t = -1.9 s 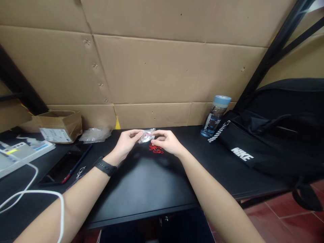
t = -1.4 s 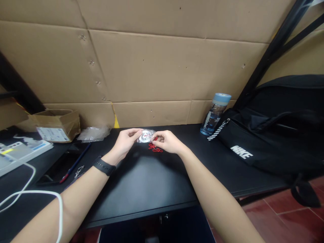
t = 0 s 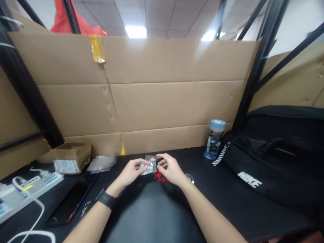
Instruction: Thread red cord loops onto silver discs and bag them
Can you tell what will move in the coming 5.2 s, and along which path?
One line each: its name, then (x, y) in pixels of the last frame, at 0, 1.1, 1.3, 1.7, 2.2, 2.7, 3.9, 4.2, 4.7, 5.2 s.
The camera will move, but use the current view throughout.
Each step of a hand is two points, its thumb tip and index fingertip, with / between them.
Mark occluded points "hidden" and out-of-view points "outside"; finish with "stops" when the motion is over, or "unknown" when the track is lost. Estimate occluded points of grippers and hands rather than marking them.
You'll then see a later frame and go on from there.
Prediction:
clear bag filled with silver discs: (149, 167) (136, 157) stops
empty clear plastic bag: hidden hidden hidden (103, 158) (90, 154) (145, 171) (133, 169) stops
silver disc: (189, 179) (189, 179) (189, 179) (189, 179) (189, 179) (189, 179) (188, 179) (187, 178) (184, 171) (160, 173)
red cord loop: hidden hidden hidden hidden hidden hidden (164, 186) (162, 186) (162, 174) (158, 169)
left hand: (148, 166)/(148, 165) (120, 158)/(122, 156) (108, 158)/(104, 156) (103, 161)/(103, 159) (88, 156)/(86, 151) (140, 174)/(144, 174) (163, 186)/(162, 188) (159, 185)/(160, 188) (161, 176)/(163, 175) (157, 170)/(159, 171)
right hand: (159, 166)/(156, 156) (170, 157)/(167, 154) (169, 157)/(166, 155) (150, 182)/(144, 177) (151, 180)/(145, 176) (174, 162)/(171, 159) (192, 181)/(186, 174) (193, 187)/(185, 176) (186, 178)/(179, 168) (162, 180)/(158, 165)

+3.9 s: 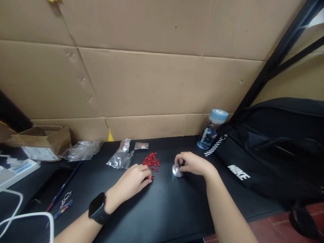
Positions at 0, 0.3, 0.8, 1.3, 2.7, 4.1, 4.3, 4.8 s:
silver disc: (178, 170) (177, 169) (174, 164) (148, 168) (147, 168) (147, 164) stops
red cord loop: (152, 178) (150, 178) (151, 169) (146, 164) (144, 167) (149, 164) stops
left hand: (151, 178)/(150, 180) (148, 176)/(148, 179) (149, 171)/(152, 169) (145, 165)/(148, 165) (145, 168)/(147, 167) (148, 172)/(149, 157) (149, 173)/(148, 157) (148, 170)/(149, 156)
right hand: (182, 173)/(177, 166) (182, 179)/(176, 167) (176, 171)/(170, 161) (150, 177)/(146, 160) (148, 177)/(145, 161) (152, 166)/(149, 165) (150, 167)/(149, 167) (154, 164)/(152, 164)

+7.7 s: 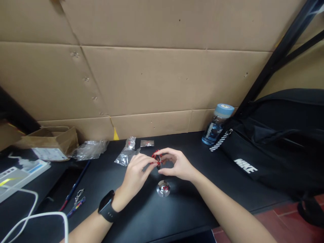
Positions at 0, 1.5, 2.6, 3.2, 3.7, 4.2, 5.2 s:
red cord loop: (157, 163) (156, 163) (154, 164) (154, 162) (153, 162) stops
left hand: (156, 163)/(157, 164) (156, 165)/(158, 165) (154, 164)/(156, 165) (153, 163)/(155, 164) (152, 164)/(155, 164) (152, 164)/(153, 166) (149, 163)/(151, 162)
right hand: (159, 175)/(156, 155) (157, 174)/(155, 157) (154, 174)/(153, 160) (155, 171)/(153, 158) (154, 175)/(152, 157) stops

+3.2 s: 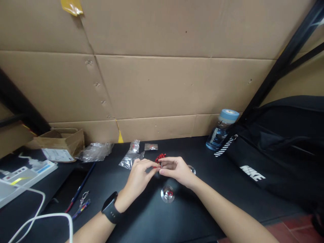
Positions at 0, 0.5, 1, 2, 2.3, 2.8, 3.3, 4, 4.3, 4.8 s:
red cord loop: (159, 166) (157, 166) (157, 167) (155, 166) (155, 166) (155, 168) (157, 169) (161, 171) (162, 174) (162, 169)
left hand: (158, 167)/(159, 168) (157, 167)/(160, 168) (157, 167)/(158, 170) (155, 167)/(156, 166) (154, 168)/(156, 166) (157, 171)/(157, 164) (157, 161)/(160, 161) (161, 164)/(164, 168) (162, 166)/(164, 173) (158, 162)/(162, 162)
right hand: (160, 175)/(158, 161) (159, 179)/(157, 161) (158, 176)/(158, 163) (158, 177)/(159, 160) (158, 178)/(158, 160) (158, 183)/(156, 165) (158, 176)/(159, 161) (163, 172)/(163, 174) (164, 175)/(165, 175) (164, 171)/(161, 170)

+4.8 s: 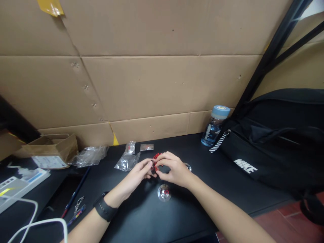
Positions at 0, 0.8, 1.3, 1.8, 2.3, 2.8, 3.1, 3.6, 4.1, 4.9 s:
silver disc: (164, 192) (164, 192) (164, 192) (165, 195) (160, 181) (153, 165) (154, 165) (153, 165) (153, 164) (154, 167)
silver disc: (153, 168) (157, 163) (162, 159) (163, 160) (160, 165) (160, 162) (158, 164) (155, 165) (154, 164) (155, 167)
red cord loop: (166, 192) (166, 192) (166, 192) (168, 195) (158, 177) (151, 163) stops
red cord loop: (156, 169) (161, 159) (166, 155) (166, 156) (163, 161) (164, 158) (160, 160) (157, 163) (156, 162) hidden
left hand: (153, 162)/(158, 162) (154, 164)/(161, 164) (165, 206)/(168, 194) (166, 197)/(170, 193) (158, 178)/(159, 179) (151, 163)/(150, 165) (154, 163)/(149, 165) (154, 163)/(148, 166) (156, 167)/(150, 165) (153, 164)/(148, 164)
right hand: (159, 170)/(156, 170) (161, 160)/(161, 161) (168, 155)/(167, 156) (167, 157)/(166, 158) (165, 162)/(164, 163) (165, 159)/(164, 160) (160, 161)/(160, 162) (156, 163)/(157, 163) (156, 163)/(157, 163) (156, 172)/(152, 166)

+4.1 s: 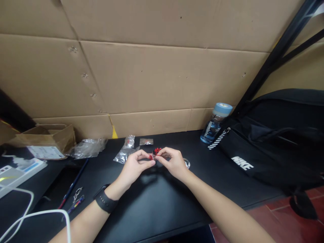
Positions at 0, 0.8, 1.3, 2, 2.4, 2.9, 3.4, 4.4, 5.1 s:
empty clear plastic bag: (123, 155) (123, 155) (123, 155) (123, 155) (123, 155) (134, 156) (136, 163) (140, 173) (144, 179)
silver disc: (153, 158) (154, 161) (155, 162) (154, 162) (156, 161) (161, 155) (161, 156) (157, 163) (155, 169)
silver disc: (154, 158) (155, 161) (156, 162) (156, 162) (157, 161) (162, 155) (162, 155) (158, 163) (156, 169)
red cord loop: (156, 157) hidden hidden hidden (161, 159) (165, 154) (164, 155) (161, 161) (159, 167)
left hand: (156, 161)/(149, 159) (153, 158)/(147, 158) (152, 157)/(147, 156) (154, 159)/(149, 157) (148, 156)/(146, 152) (140, 159)/(139, 147) (138, 158)/(142, 151) (146, 185)/(154, 170) (141, 189)/(152, 165)
right hand: (156, 157)/(157, 157) (156, 166)/(152, 160) (156, 169)/(152, 159) (155, 171)/(152, 156) (158, 168)/(152, 157) (162, 162)/(157, 150) (161, 162)/(157, 151) (159, 171)/(153, 158) (158, 178)/(151, 165)

